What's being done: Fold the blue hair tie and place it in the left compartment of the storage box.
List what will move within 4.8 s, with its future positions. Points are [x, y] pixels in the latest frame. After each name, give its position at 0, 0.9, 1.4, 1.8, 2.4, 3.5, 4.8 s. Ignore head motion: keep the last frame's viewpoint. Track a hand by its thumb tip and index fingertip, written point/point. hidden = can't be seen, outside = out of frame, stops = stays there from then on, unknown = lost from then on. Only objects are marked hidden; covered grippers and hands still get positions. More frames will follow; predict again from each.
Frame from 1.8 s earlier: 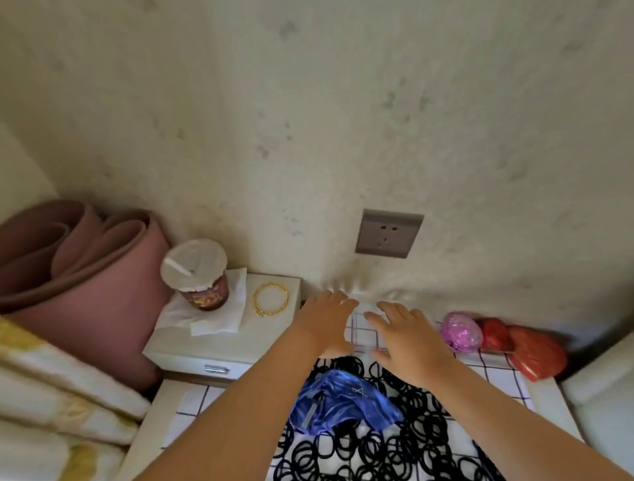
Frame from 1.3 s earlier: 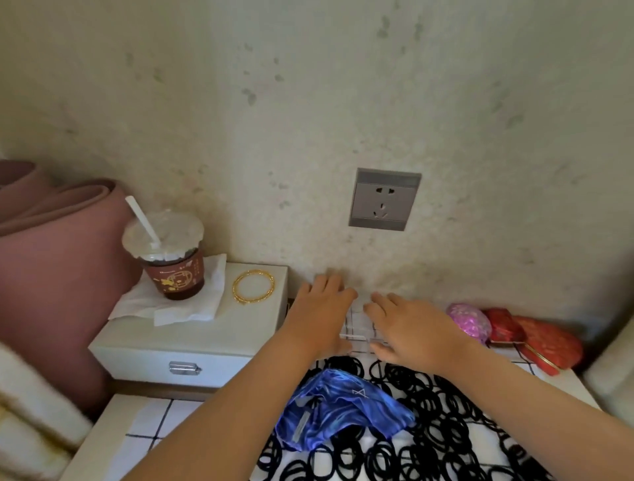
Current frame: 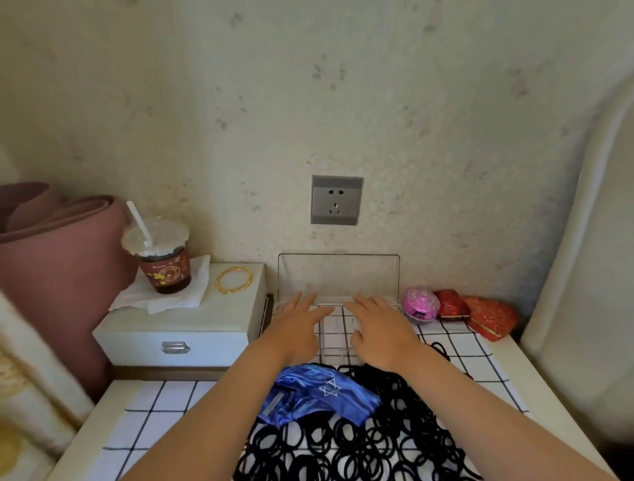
blue fabric hair tie: [317, 394] [334, 392] [320, 354] [322, 342] [301, 356] [337, 356] [309, 365]
left hand: [309, 335]/[333, 301] [343, 422]/[350, 388] [334, 347]/[334, 349] [308, 314]/[317, 311] [251, 335]/[266, 327] [334, 412]/[344, 405] [301, 329]/[309, 366]
right hand: [355, 329]/[344, 296] [362, 440]/[351, 412] [341, 329]/[335, 329] [332, 314]/[330, 309] [323, 383]/[310, 392] [345, 325]/[335, 325] [326, 326]/[318, 334]

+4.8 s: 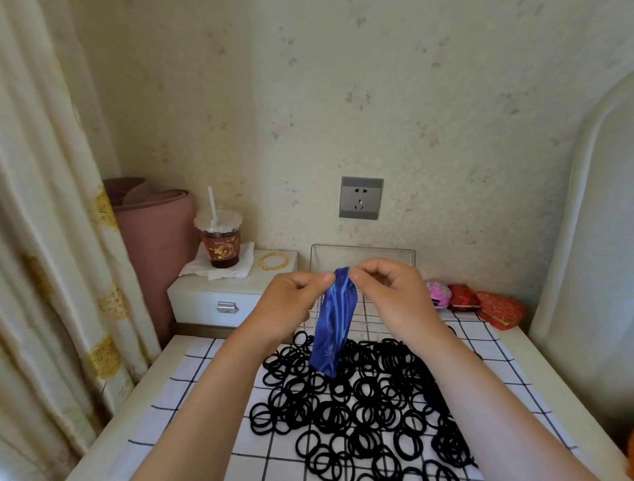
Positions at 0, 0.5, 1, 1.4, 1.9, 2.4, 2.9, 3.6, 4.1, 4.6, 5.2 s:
blue fabric hair tie: [335, 320] [346, 318] [328, 333] [343, 315] [325, 322] [331, 325] [324, 314] [327, 315] [338, 334] [339, 334] [331, 324]
left hand: [333, 271]/[339, 297] [338, 286]/[347, 276] [324, 273]/[329, 279] [319, 266]/[325, 266] [315, 260]/[324, 258] [330, 270]/[331, 254] [329, 277]/[328, 249] [311, 248]/[325, 252] [333, 301]/[316, 278] [331, 325]/[343, 309] [327, 297]/[335, 297]
right hand: [352, 272]/[346, 277] [365, 263]/[351, 273] [379, 247]/[352, 275] [360, 274]/[348, 271] [348, 275]/[338, 285] [338, 280]/[335, 286] [333, 285]/[331, 291] [331, 315]/[324, 307] [348, 295]/[333, 302] [342, 322]/[335, 298] [335, 319]/[330, 315]

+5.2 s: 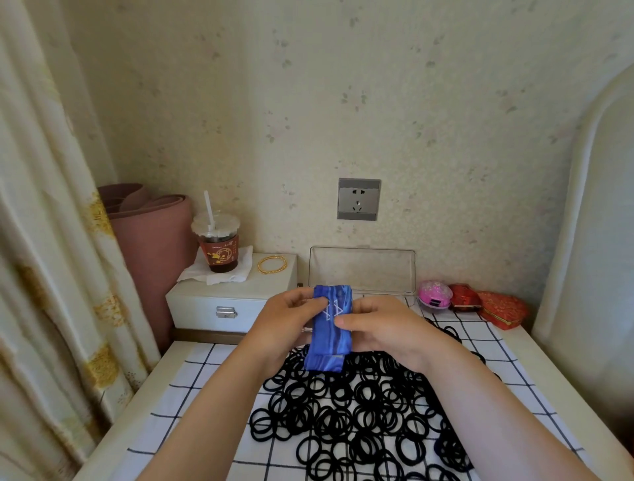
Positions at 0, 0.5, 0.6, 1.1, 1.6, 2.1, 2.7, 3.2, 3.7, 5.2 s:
blue fabric hair tie: [330, 328] [336, 328] [335, 321] [335, 333] [335, 334] [338, 320] [334, 328] [337, 325] [330, 324] [303, 319]
left hand: [325, 300]/[333, 300] [331, 318]/[336, 317] [328, 321]/[335, 315] [319, 303]/[342, 325] [328, 317]/[332, 318] [329, 320]/[339, 309] [326, 319]/[328, 308] [338, 339]/[339, 327] [327, 327]/[327, 317] [304, 329]/[310, 313]
right hand: [334, 322]/[329, 318] [340, 315]/[333, 316] [341, 316]/[333, 307] [352, 323]/[332, 316] [341, 321]/[331, 321] [349, 313]/[337, 306] [341, 319]/[334, 312] [342, 322]/[335, 316] [327, 340]/[326, 321] [306, 295]/[313, 312]

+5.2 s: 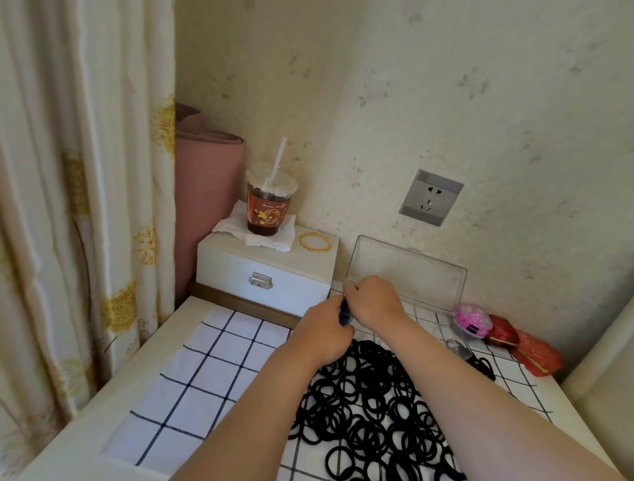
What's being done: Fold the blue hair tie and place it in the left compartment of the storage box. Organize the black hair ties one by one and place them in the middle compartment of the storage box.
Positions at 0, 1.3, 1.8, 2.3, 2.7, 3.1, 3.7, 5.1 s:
bunch of black hair ties: hidden hidden [377, 356] [376, 359] [374, 360] [380, 349] [380, 344] [381, 342]
left hand: [348, 323]/[354, 307] [351, 325]/[353, 296] [359, 337]/[369, 339] [372, 374]/[375, 359] [371, 358]/[375, 356] [374, 341]/[372, 346] [373, 330]/[377, 339] [383, 343]/[380, 337]
right hand: [350, 285]/[358, 307] [351, 320]/[336, 312] [401, 342]/[386, 336] [375, 375]/[395, 389] [376, 381]/[373, 377] [381, 343]/[374, 333] [381, 342]/[370, 324] [387, 337]/[381, 330]

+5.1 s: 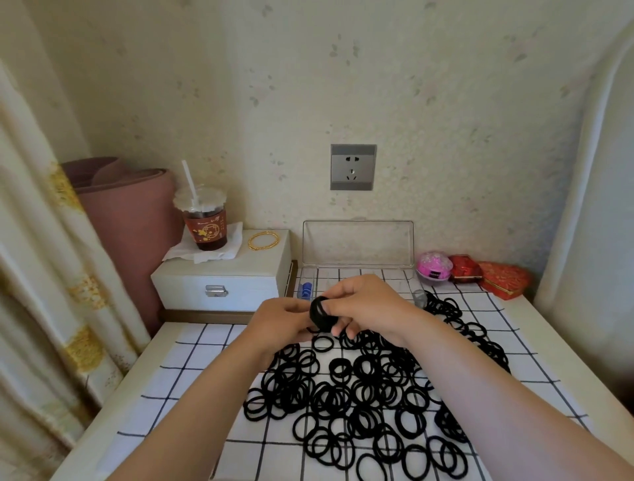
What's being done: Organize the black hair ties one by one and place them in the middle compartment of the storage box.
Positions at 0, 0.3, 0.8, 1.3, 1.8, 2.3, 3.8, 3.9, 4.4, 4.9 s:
bunch of black hair ties: [322, 313] [327, 314] [316, 315] [306, 287] [311, 300] [312, 303] [317, 297] stops
bunch of black hair ties: hidden hidden hidden hidden hidden hidden [330, 336] [327, 327] [331, 321] [332, 320]
left hand: [324, 313]/[323, 309] [319, 294]/[330, 302] [316, 305]/[318, 296] [298, 307]/[307, 288] [309, 311]/[313, 293] [312, 309]/[310, 282] [331, 331]/[334, 328] [329, 322]/[330, 320] [334, 321]/[335, 315] [335, 316]/[342, 310]
right hand: [322, 308]/[320, 303] [326, 307]/[329, 303] [315, 310]/[319, 308] [310, 282]/[316, 288] [326, 286]/[330, 291] [322, 296]/[313, 293] [360, 332]/[357, 335] [363, 321]/[354, 327] [322, 323]/[321, 315] [333, 318]/[331, 315]

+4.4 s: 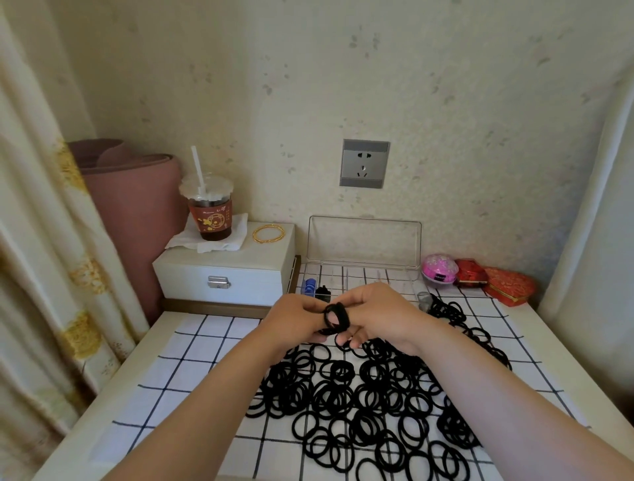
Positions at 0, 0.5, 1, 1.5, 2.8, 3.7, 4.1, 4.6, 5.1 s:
bunch of black hair ties: [336, 318] [337, 318] [330, 323] [327, 320] [347, 314] [338, 308] [336, 304] [330, 266] [323, 275]
left hand: [339, 319]/[340, 313] [341, 314]/[347, 309] [333, 320]/[335, 308] [331, 315]/[327, 302] [339, 306]/[342, 304] [338, 310]/[341, 302] [331, 310]/[325, 293] [312, 293]/[316, 286] [316, 299]/[314, 291]
right hand: [327, 320]/[327, 313] [339, 316]/[336, 313] [380, 342]/[356, 328] [360, 319]/[354, 319] [342, 312]/[342, 310] [335, 306]/[338, 299] [331, 300]/[332, 305] [326, 262]/[334, 265] [321, 269]/[336, 271]

